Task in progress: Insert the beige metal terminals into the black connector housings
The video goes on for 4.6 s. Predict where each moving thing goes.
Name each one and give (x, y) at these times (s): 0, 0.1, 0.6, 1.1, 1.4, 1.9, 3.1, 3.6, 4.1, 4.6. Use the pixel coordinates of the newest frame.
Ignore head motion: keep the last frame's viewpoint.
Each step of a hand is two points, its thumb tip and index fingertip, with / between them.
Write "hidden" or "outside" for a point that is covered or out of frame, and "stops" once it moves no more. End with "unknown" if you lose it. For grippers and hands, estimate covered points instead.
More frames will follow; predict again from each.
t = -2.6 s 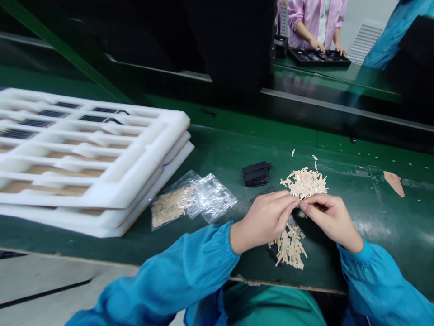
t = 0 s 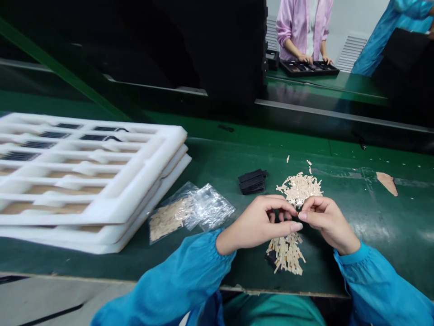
black connector housing: hidden hidden hidden hidden hidden hidden (285, 199) (289, 204) (291, 207) (292, 208)
small beige terminal strip: (298, 216) (298, 212) (297, 212) (297, 214) (297, 212) (297, 211) (300, 206) (299, 203) stops
left hand: (300, 224)/(297, 221) (299, 221)/(297, 222) (295, 216)/(297, 219) (301, 213)/(294, 220) (303, 211)/(294, 221) (295, 202)/(287, 216) (287, 207)/(291, 188) (292, 214)/(295, 194) (291, 221)/(298, 196) (292, 221)/(300, 197)
right hand: (297, 217)/(303, 216) (297, 214)/(302, 214) (297, 210)/(301, 213) (297, 216)/(300, 219) (297, 215)/(300, 220) (298, 212)/(300, 218) (302, 205)/(301, 208) stops

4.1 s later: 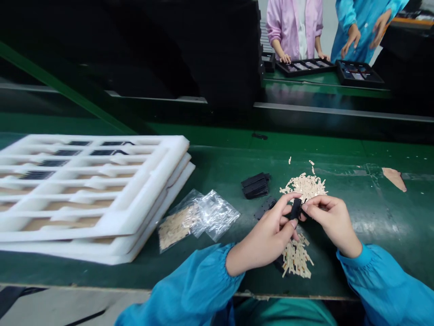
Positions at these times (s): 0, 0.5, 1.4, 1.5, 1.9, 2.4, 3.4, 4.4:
black connector housing: (296, 209) (296, 210) (297, 211) (297, 211) (296, 210) (297, 211) (297, 212) (299, 218)
left hand: (296, 223)/(302, 197) (297, 223)/(304, 198) (297, 223)/(304, 200) (298, 223)/(303, 199) (299, 223)/(302, 198) (300, 225)/(303, 200) (300, 225)/(304, 200) (303, 217)/(298, 234)
right hand: (303, 207)/(303, 212) (303, 207)/(303, 212) (300, 209)/(303, 213) (301, 209)/(304, 211) (300, 213)/(303, 216) (301, 213)/(304, 217) (300, 214)/(305, 215) (299, 219)/(306, 216)

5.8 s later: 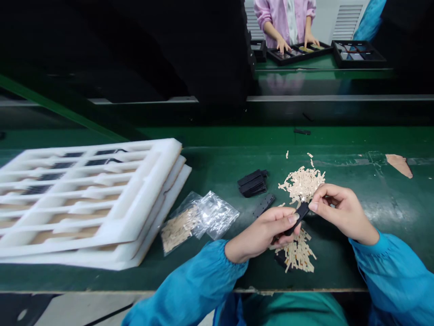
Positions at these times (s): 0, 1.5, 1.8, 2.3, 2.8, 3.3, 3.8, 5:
black connector housing: (298, 216) (300, 214) (299, 213) (296, 206) (297, 207) (298, 207) (291, 207) hidden
left hand: (301, 218)/(296, 235) (304, 220)/(302, 238) (301, 218)/(298, 237) (293, 213)/(296, 211) (294, 215)/(297, 211) (295, 217)/(298, 210) (294, 210)/(295, 221) (292, 231)/(290, 231)
right hand: (306, 208)/(314, 209) (305, 210)/(303, 210) (302, 210)/(302, 212) (304, 204)/(302, 211) (302, 206)/(302, 212) (303, 204)/(302, 211) (307, 199)/(304, 196) (309, 233)/(303, 227)

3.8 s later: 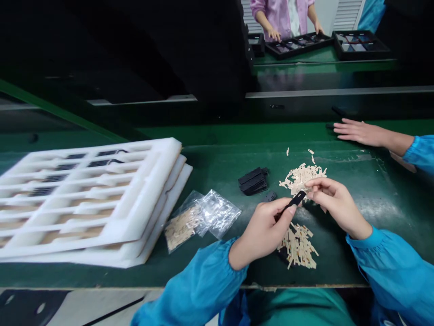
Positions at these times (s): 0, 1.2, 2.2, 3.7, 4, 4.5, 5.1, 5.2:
small beige terminal strip: hidden (299, 226) (302, 205) (299, 199) (300, 201) (300, 202) (301, 204) (301, 206)
left hand: (295, 208)/(297, 218) (294, 227)/(291, 228) (305, 216)/(302, 220) unknown
right hand: (308, 196)/(305, 193) (311, 230)/(305, 224) (305, 205)/(313, 205) (303, 205)/(298, 207) (305, 206)/(299, 210) (304, 204)/(300, 210) (308, 211)/(306, 218) (309, 209)/(307, 217)

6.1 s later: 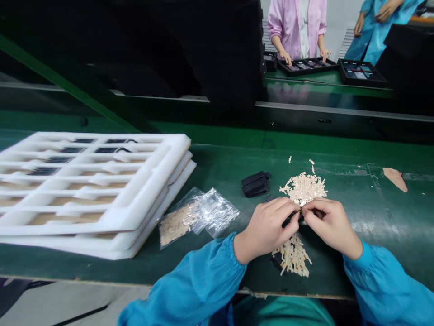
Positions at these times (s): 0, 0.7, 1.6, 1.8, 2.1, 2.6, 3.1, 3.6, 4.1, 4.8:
left hand: (296, 214)/(300, 214) (296, 213)/(300, 214) (294, 209)/(296, 207) (298, 212)/(303, 211) (302, 219)/(303, 220) (299, 217)/(301, 220) (307, 213)/(301, 223) (308, 213)/(300, 223) (281, 196)/(270, 207) (282, 201)/(287, 188)
right hand: (307, 214)/(301, 219) (306, 213)/(300, 217) (302, 215)/(303, 207) (307, 212)/(309, 215) (303, 211)/(306, 210) (302, 212)/(304, 215) (300, 220)/(304, 222) (301, 217)/(303, 221) (306, 212)/(308, 216) (305, 209)/(306, 213)

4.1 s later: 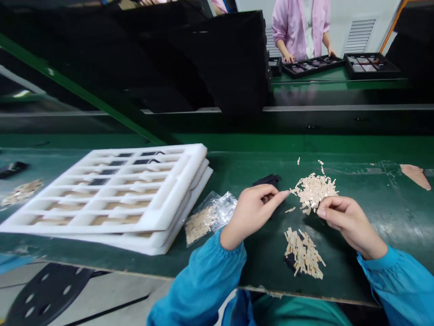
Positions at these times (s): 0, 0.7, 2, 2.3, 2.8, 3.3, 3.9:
black connector housing: hidden (293, 195) (306, 211) stops
left hand: (291, 196)/(281, 208) (291, 201)/(296, 189) (310, 227)/(314, 199) (307, 228)/(314, 199) (308, 228)/(314, 200) (309, 230)/(315, 200) (311, 230)/(315, 202)

